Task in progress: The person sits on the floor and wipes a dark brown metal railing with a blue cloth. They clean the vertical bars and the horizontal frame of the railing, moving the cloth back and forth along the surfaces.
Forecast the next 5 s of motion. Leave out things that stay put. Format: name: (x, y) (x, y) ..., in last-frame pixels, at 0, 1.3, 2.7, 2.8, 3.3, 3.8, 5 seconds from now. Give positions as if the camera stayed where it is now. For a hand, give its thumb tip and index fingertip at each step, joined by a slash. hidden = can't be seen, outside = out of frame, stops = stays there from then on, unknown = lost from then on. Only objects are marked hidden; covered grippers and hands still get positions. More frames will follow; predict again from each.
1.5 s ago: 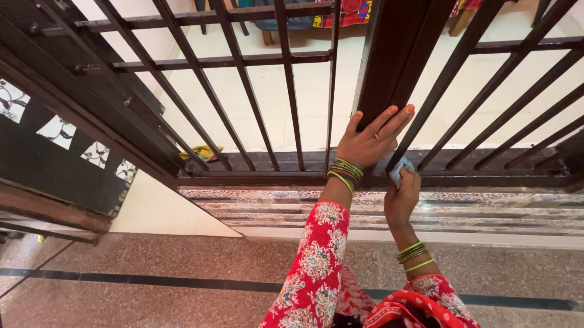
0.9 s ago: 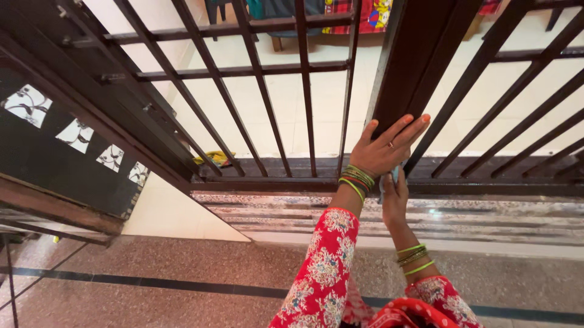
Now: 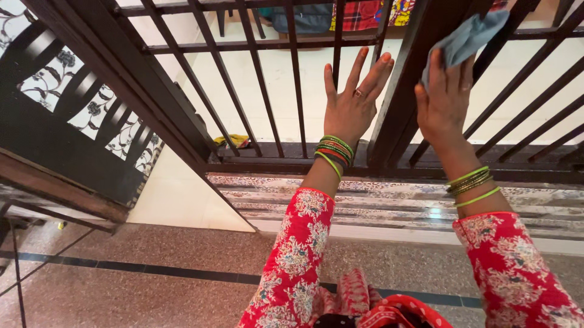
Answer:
blue cloth: (465, 41) (469, 33) (455, 70) (441, 94) (415, 121) (465, 16) (395, 140)
left hand: (360, 90)/(391, 58) (364, 102)/(400, 66) (368, 103)/(398, 67) (369, 101)/(398, 66) (371, 101)/(396, 65) (371, 101)/(396, 66) (369, 95)/(399, 60)
right hand: (417, 83)/(440, 50) (468, 47)/(458, 36) (423, 95)/(432, 79) (421, 108)/(420, 100) (407, 131)/(404, 128) (463, 35)/(450, 20) (398, 156)/(383, 150)

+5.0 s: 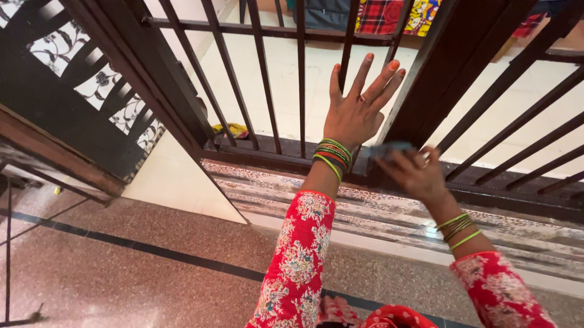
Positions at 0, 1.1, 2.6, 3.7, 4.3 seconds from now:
blue cloth: (392, 151) (378, 130) (375, 119) (366, 136) (359, 161)
left hand: (370, 102)/(404, 69) (337, 104)/(348, 88) (345, 102)/(358, 87) (334, 109)/(360, 93) (323, 128)/(310, 80)
right hand: (393, 167)/(379, 159) (370, 151)/(372, 143) (371, 120)/(381, 108) (363, 144)/(374, 136) (358, 167)/(369, 166)

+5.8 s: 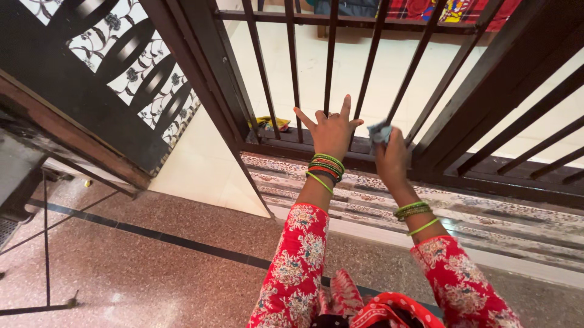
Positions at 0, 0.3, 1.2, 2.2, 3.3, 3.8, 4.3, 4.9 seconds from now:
blue cloth: (379, 133) (385, 151) (356, 144) (369, 62) (346, 150) (326, 135) (333, 64) (325, 105)
left hand: (362, 124)/(348, 95) (363, 124)/(347, 95) (359, 127)/(346, 97) (312, 92)/(294, 69) (308, 101)/(303, 100) stops
right hand: (375, 136)/(385, 131) (379, 167)/(381, 158) (353, 145)/(351, 135) (368, 65)/(378, 51) (342, 155)/(352, 154) (324, 141)/(335, 131) (330, 69)/(343, 55) (320, 110)/(335, 108)

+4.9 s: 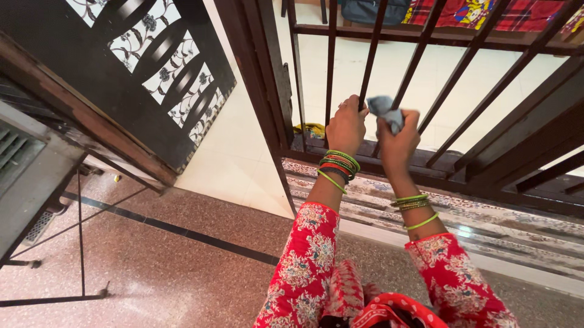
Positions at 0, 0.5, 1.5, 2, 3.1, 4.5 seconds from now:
blue cloth: (385, 112) (388, 151) (367, 120) (398, 60) (364, 128) (339, 145)
left hand: (366, 109)/(359, 108) (367, 109)/(360, 108) (355, 120)/(351, 112) (337, 120)/(330, 105) (336, 113)/(330, 101) (329, 139)/(326, 138)
right hand: (380, 118)/(396, 116) (379, 163)/(381, 156) (362, 119)/(371, 109) (385, 69)/(395, 52) (353, 132)/(357, 125) (342, 153)/(344, 145)

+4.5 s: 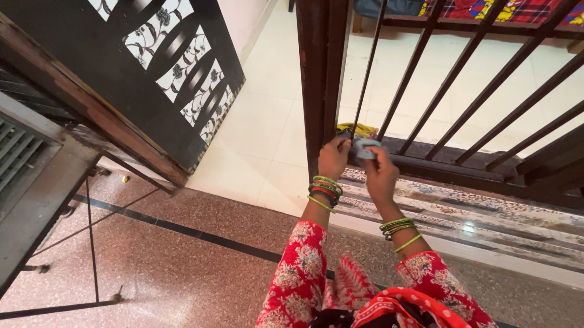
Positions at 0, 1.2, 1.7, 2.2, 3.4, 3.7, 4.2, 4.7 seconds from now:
blue cloth: (361, 148) (335, 145) (340, 121) (361, 15) (347, 131) (350, 134) (355, 129) (370, 18)
left hand: (349, 141)/(346, 140) (343, 154)/(333, 137) (353, 128)/(335, 111) (385, 30)/outside (360, 138)/(349, 128) (362, 135)/(354, 130) (363, 129)/(354, 125) (382, 43)/outside
right hand: (366, 156)/(368, 148) (398, 116)/(391, 116) (392, 129)/(385, 134) (395, 127)/(388, 132) (399, 125)/(393, 130) stops

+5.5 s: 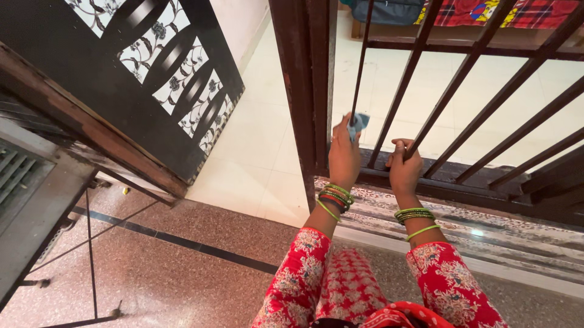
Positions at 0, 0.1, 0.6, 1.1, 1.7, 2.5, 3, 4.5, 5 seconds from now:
blue cloth: (357, 125) (354, 137) (334, 150) (340, 152) (356, 6) (332, 149) (341, 78) (331, 142) (350, 13)
left hand: (357, 137)/(348, 114) (356, 145)/(347, 127) (333, 169)/(336, 150) (337, 166)/(339, 157) (338, 49)/(354, 24) (330, 175)/(338, 156) (335, 111)/(338, 96) (326, 165)/(335, 148) (332, 43)/(342, 17)

